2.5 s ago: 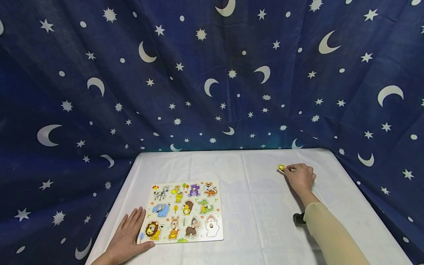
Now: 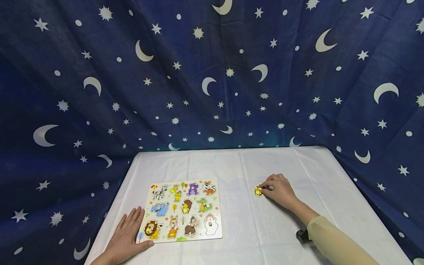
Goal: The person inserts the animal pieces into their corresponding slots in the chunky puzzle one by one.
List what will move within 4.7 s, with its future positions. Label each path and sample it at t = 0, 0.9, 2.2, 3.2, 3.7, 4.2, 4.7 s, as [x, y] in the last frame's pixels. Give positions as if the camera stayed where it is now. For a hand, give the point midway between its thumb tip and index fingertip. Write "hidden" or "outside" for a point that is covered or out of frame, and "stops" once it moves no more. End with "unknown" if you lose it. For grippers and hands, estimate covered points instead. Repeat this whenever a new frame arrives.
yellow and brown animal puzzle piece: [259, 191] [259, 190] [259, 190] [257, 190] [242, 188] [218, 191] [200, 197]
right hand: [262, 190] [265, 192] [263, 192] [260, 191] [245, 189] [220, 192] [201, 197]

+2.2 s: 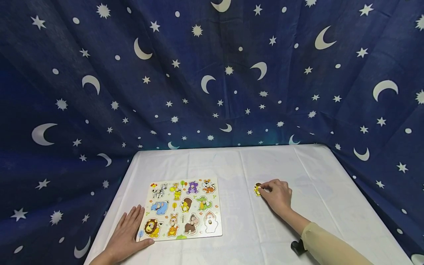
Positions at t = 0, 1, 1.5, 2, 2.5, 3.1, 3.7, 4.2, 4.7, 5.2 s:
yellow and brown animal puzzle piece: [258, 188] [256, 188] [241, 186] [218, 189] [199, 195] [186, 203] stops
right hand: [262, 190] [260, 189] [245, 187] [220, 190] [200, 196] [188, 203] [186, 205] stops

